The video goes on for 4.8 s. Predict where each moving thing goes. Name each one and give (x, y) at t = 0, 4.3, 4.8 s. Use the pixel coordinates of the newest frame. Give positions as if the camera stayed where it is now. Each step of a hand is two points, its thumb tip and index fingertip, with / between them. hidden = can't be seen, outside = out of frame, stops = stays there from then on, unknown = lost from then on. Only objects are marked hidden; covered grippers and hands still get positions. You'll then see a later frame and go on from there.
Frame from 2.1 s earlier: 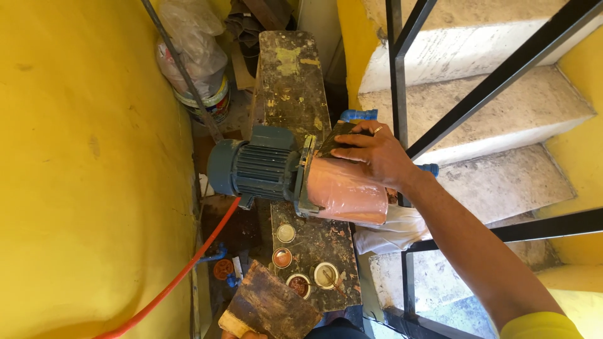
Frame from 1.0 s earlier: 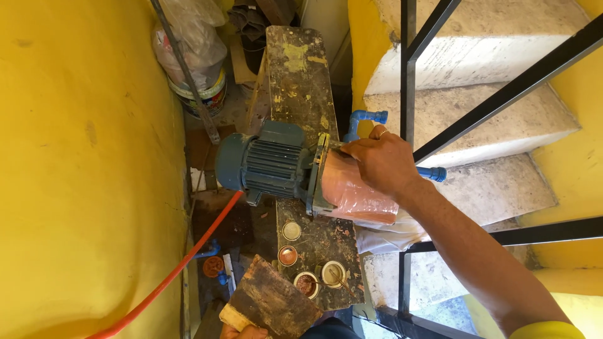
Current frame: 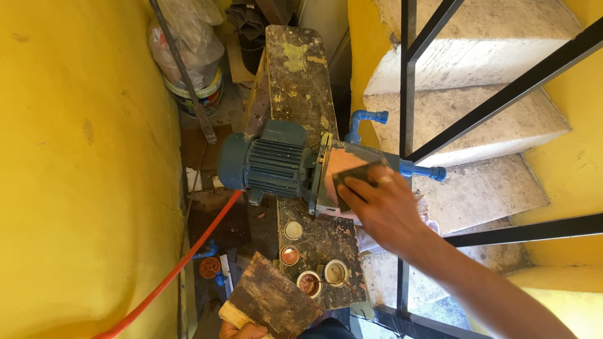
dark metal putty spreader: (355, 184) (373, 145) (368, 147)
right hand: (358, 204)/(344, 190) (379, 172)/(368, 157) (375, 177)/(363, 164)

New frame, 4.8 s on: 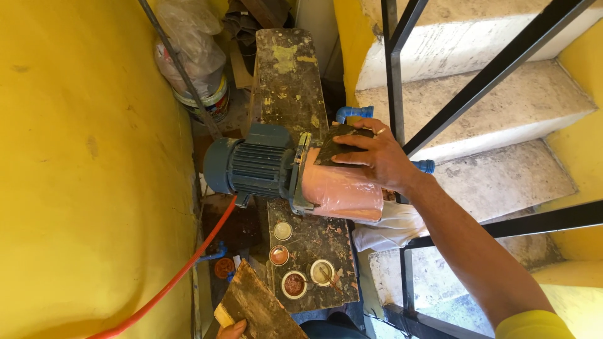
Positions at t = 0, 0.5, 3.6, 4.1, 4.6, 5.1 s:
dark metal putty spreader: (340, 145) (379, 150) (382, 156) (393, 163) (401, 271) (357, 278)
wide scraper with wooden handle: hidden (256, 304) hidden hidden (305, 293) (305, 289)
right hand: (350, 174)/(335, 162) (391, 171)/(370, 167) (396, 170)/(379, 161) (404, 179)/(391, 167) (410, 287)/(405, 269) (379, 294)/(366, 287)

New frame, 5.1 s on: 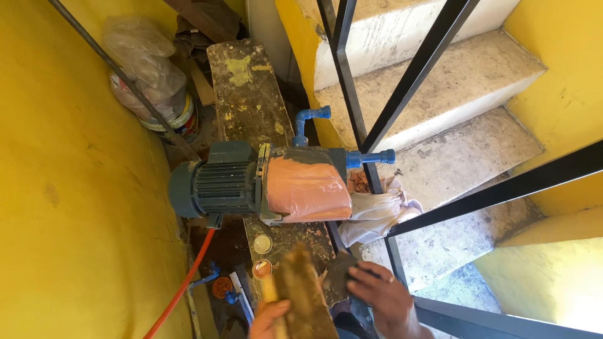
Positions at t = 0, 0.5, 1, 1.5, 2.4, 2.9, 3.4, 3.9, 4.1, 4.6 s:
dark metal putty spreader: (343, 274) (327, 244) (313, 240) (363, 256) (374, 268) (384, 217) (356, 249) (360, 249) (350, 246) (385, 217)
wide scraper with wooden handle: (299, 294) (269, 296) (261, 303) (281, 286) (298, 275) (310, 277) (299, 271) (290, 268) (298, 271) (302, 280)
left hand: (278, 304)/(287, 280) (249, 305)/(246, 295) (246, 313)/(239, 294) (263, 294)/(262, 275) (291, 284)/(282, 251) (299, 292)/(288, 264) (291, 284)/(280, 248) (282, 279)/(267, 251) (288, 284)/(276, 251) (286, 282)/(284, 257)
right hand: (367, 285)/(353, 282) (326, 253)/(322, 231) (312, 248)/(306, 228) (376, 272)/(376, 259) (373, 297)/(361, 278) (379, 244)/(372, 222) (361, 280)/(345, 261) (368, 282)/(348, 264) (353, 277)/(336, 256) (399, 215)/(392, 189)

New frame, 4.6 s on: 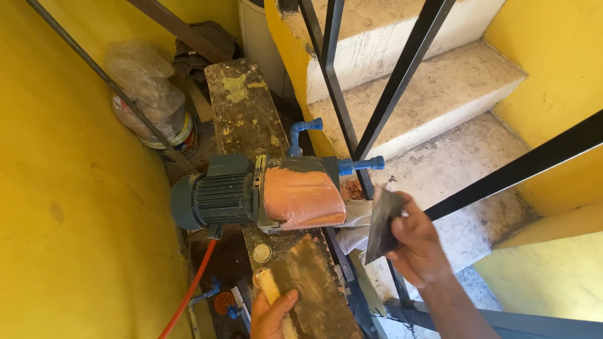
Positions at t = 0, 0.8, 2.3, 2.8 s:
dark metal putty spreader: (383, 224) (355, 255) (361, 269) (369, 256)
wide scraper with wooden handle: (306, 290) (318, 299) (324, 273) (325, 280)
left hand: (291, 293)/(288, 268) (305, 295)/(310, 272) (308, 273)/(307, 251) (307, 280)/(303, 255)
right hand: (396, 221)/(389, 196) (356, 244)/(348, 213) (377, 287)/(381, 283) (375, 274)/(374, 267)

